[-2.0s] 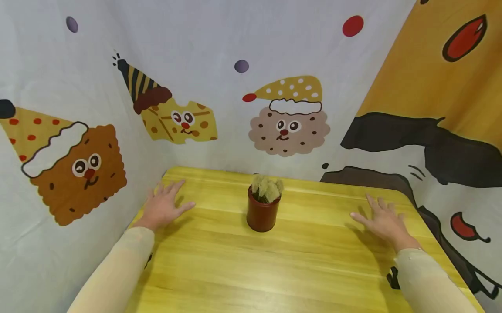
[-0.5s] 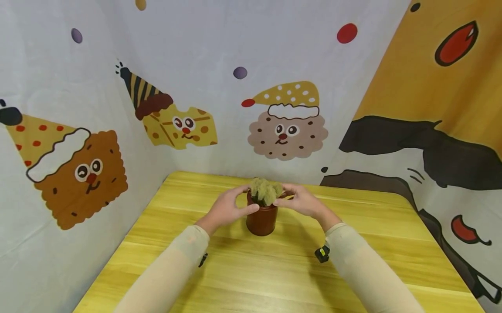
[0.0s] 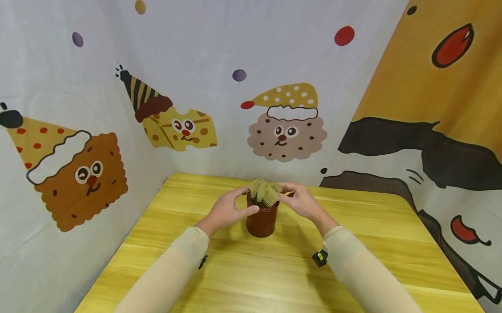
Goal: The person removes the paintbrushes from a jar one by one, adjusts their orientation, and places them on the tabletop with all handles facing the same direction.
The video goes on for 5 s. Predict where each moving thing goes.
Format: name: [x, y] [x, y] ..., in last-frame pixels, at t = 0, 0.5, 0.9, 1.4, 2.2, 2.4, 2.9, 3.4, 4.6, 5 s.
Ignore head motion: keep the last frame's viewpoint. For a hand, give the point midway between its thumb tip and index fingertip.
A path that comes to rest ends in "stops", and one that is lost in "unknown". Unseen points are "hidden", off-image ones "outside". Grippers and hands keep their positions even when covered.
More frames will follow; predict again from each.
yellow-handled paintbrush: hidden [273, 190] [272, 185] [278, 179] [311, 195] [307, 215] [294, 234] [289, 237] stops
right hand: [277, 190] [276, 185] [276, 177] [289, 157] [329, 169] [320, 188] [301, 204] [295, 209] [292, 213] [291, 212]

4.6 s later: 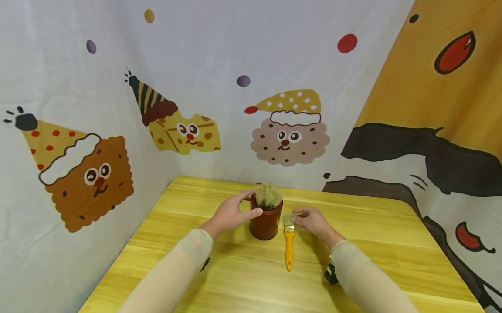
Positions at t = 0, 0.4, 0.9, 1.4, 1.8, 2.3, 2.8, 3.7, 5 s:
yellow-handled paintbrush: hidden hidden hidden hidden hidden hidden [274, 199] [279, 189] [319, 195]
right hand: [294, 217] [294, 216] [295, 216] [303, 206] [295, 202] [284, 197] [276, 195] [284, 176] [332, 176]

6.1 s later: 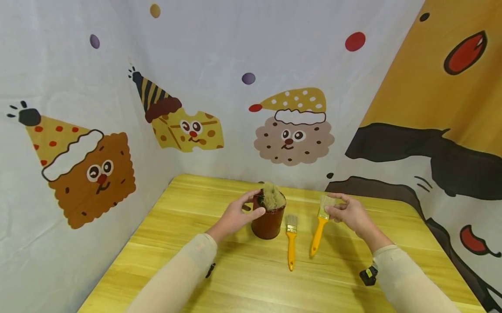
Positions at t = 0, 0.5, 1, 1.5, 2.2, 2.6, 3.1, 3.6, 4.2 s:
yellow-handled paintbrush: [322, 223] [319, 232] [317, 237] [313, 238] [310, 239] [304, 243] stops
right hand: [328, 202] [324, 210] [321, 214] [316, 215] [313, 217] [306, 220] [307, 224] stops

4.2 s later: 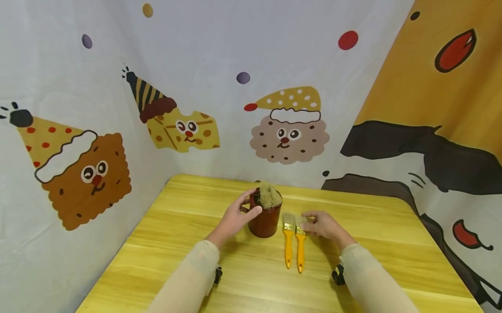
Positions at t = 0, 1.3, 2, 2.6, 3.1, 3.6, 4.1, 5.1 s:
right hand: [303, 223] [302, 222] [302, 222] [308, 215] [297, 206] [282, 197] [277, 195] [285, 174]

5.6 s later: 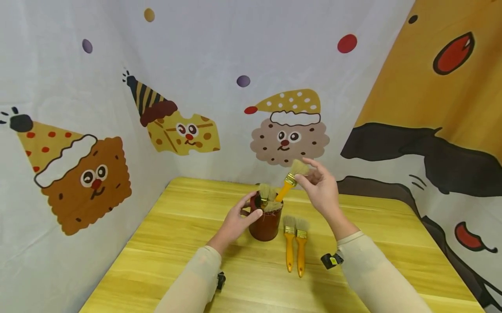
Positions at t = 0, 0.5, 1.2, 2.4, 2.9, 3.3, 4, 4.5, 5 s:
yellow-handled paintbrush: [289, 183] [306, 183] [321, 197] [328, 229] [325, 237] [323, 244] [321, 247] [317, 250] [315, 251]
right hand: [300, 167] [322, 165] [335, 177] [333, 205] [329, 213] [325, 219] [322, 223] [319, 228] [318, 229]

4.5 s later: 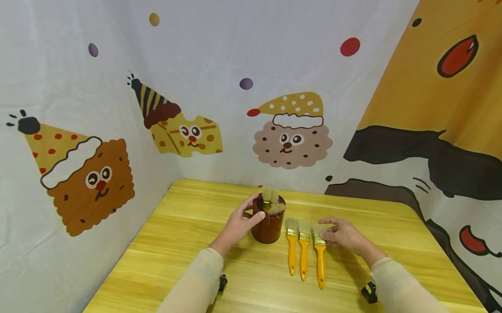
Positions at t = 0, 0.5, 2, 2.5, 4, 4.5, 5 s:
right hand: [321, 230] [321, 231] [319, 232] [319, 231] [314, 217] [293, 211] [282, 207]

